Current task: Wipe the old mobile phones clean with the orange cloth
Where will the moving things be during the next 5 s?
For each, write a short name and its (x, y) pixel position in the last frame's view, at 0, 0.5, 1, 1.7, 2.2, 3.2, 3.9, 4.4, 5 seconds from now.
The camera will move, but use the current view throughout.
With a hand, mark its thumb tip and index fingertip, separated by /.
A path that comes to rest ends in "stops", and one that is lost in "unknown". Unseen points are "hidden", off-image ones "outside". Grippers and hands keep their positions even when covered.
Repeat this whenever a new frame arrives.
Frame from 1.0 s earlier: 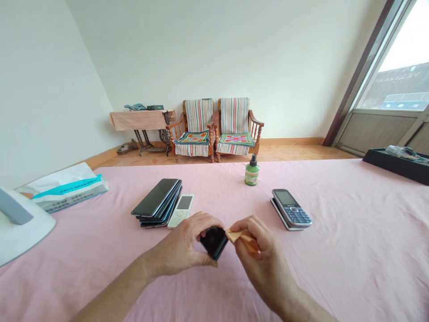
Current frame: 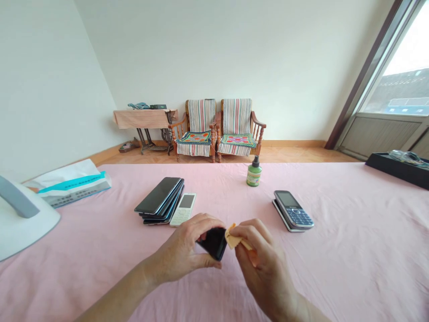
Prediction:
black keypad phone: (214, 242) (223, 244) (227, 236) (227, 237) (237, 246) (240, 246) stops
orange cloth: (237, 240) (258, 245) (250, 258) (249, 260) (247, 229) (244, 223) stops
left hand: (227, 271)/(229, 232) (226, 258)/(241, 243) (212, 250)/(223, 218) (226, 262)/(223, 217) (229, 277)/(231, 256) (230, 275)/(241, 264) stops
right hand: (242, 245)/(230, 241) (247, 223)/(248, 226) (237, 225)/(240, 235) (236, 228)/(237, 235) (248, 230)/(240, 232) (249, 224)/(243, 229) stops

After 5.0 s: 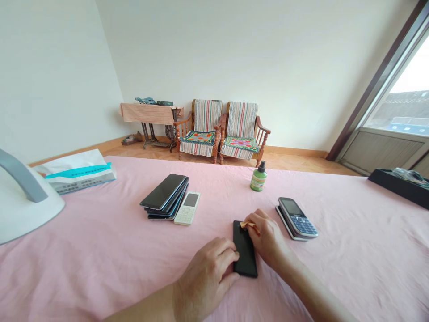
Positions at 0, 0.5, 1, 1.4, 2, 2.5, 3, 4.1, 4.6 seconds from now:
orange cloth: (249, 225) (252, 230) (251, 225) (250, 226) (249, 241) (247, 233) (243, 228) (257, 225) (239, 226)
right hand: (252, 227)/(246, 231) (251, 228)/(246, 232) (252, 227)/(247, 231) (252, 226)/(246, 230) (250, 239)/(241, 243) (247, 231)/(240, 235) (248, 227)/(240, 234) (254, 224)/(250, 229) (243, 225)/(235, 230)

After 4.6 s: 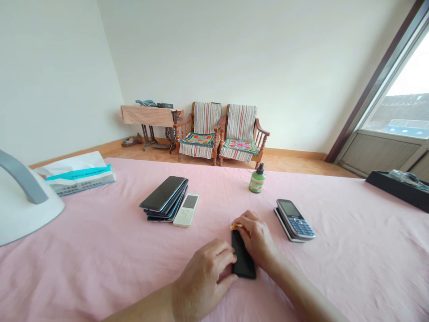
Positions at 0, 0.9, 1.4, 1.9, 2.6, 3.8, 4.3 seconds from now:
orange cloth: (238, 227) (250, 247) (261, 268) (260, 267) (245, 269) (251, 226) (257, 237)
left hand: (231, 278)/(240, 268) (236, 283)/(242, 243) (237, 282)/(242, 244) (239, 283)/(243, 243) (242, 282)/(245, 246) (235, 280)/(245, 260) (233, 280)/(244, 261)
right hand: (241, 226)/(234, 231) (253, 251)/(245, 255) (258, 267)/(249, 272) (263, 273)/(250, 278) (252, 270)/(242, 279) (253, 228)/(246, 231) (258, 238)/(250, 240)

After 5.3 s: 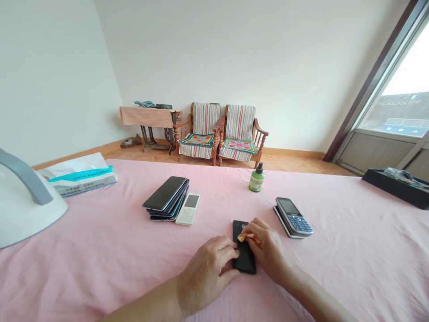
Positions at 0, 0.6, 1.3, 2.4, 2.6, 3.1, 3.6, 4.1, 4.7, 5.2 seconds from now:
black keypad phone: (244, 248) (244, 246) (239, 242) (232, 236) (232, 234) (232, 222) (229, 217) (236, 221) (290, 209) (293, 213)
orange cloth: (248, 237) (274, 246) (274, 257) (246, 236) (257, 236) (259, 248) (252, 252) (261, 260) (327, 239) (334, 240)
left hand: (236, 276)/(245, 260) (237, 276)/(243, 251) (239, 273)/(241, 249) (225, 255)/(223, 265) (228, 249)/(223, 257) (228, 231)/(227, 236) (230, 236)/(229, 234) (238, 247)/(238, 243) (243, 258)/(238, 254) (243, 261)/(238, 256)
right hand: (251, 237)/(243, 241) (259, 241)/(262, 248) (259, 232)/(261, 236) (243, 235)/(235, 235) (249, 223)/(245, 224) (246, 231)/(245, 236) (236, 235)/(236, 238) (245, 236)/(246, 247) (301, 221)/(311, 231) (306, 219)/(320, 230)

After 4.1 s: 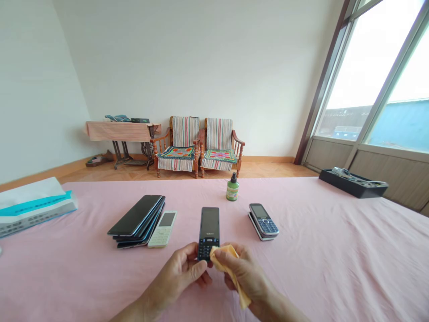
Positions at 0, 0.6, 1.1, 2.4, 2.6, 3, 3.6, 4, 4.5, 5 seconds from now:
black keypad phone: (209, 235) (258, 215) (263, 218) stops
orange cloth: (231, 270) (286, 238) (294, 238) (256, 250) (232, 255) (231, 262) (235, 259) (240, 253) (240, 249) (240, 271)
white keypad phone: (163, 229) (163, 229) (163, 229) (163, 229) (163, 229) (167, 224) (198, 240) (207, 247) (208, 243) (207, 246)
left hand: (209, 262)/(211, 258) (215, 272)/(213, 270) (216, 275)/(213, 272) (204, 265)/(206, 267) (177, 248)/(184, 241) (175, 239)/(168, 222) (193, 256)/(193, 224) (193, 275)/(192, 266) (196, 257)/(200, 229) (205, 272)/(193, 218)
right hand: (216, 249)/(219, 260) (266, 225)/(275, 233) (272, 222)/(283, 231) (240, 235)/(241, 241) (221, 242)/(224, 252) (221, 247)/(224, 255) (226, 241)/(227, 249) (230, 234)/(232, 243) (232, 233)/(229, 236) (228, 249)/(224, 258)

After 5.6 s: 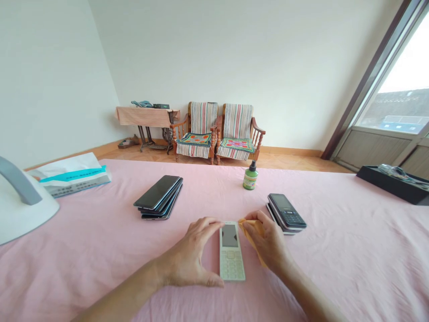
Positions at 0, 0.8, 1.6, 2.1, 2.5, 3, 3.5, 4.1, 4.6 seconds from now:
orange cloth: (253, 235) (242, 230) (234, 236) (237, 227) (239, 230) (241, 224) (234, 231) (236, 232) (230, 228)
left hand: (225, 291)/(228, 227) (224, 285)/(232, 257) (226, 281)/(233, 260) (224, 280)/(233, 256) (224, 282)/(233, 255) (224, 280)/(234, 255) (226, 282)/(234, 256) (230, 284)/(235, 263) (232, 281)/(235, 261)
right hand: (245, 222)/(245, 225) (237, 231)/(232, 235) (234, 236)/(228, 240) (235, 229)/(232, 235) (236, 232)/(234, 236) (237, 227)/(234, 232) (234, 231)/(228, 236) (236, 232)/(231, 238) (233, 230)/(226, 236)

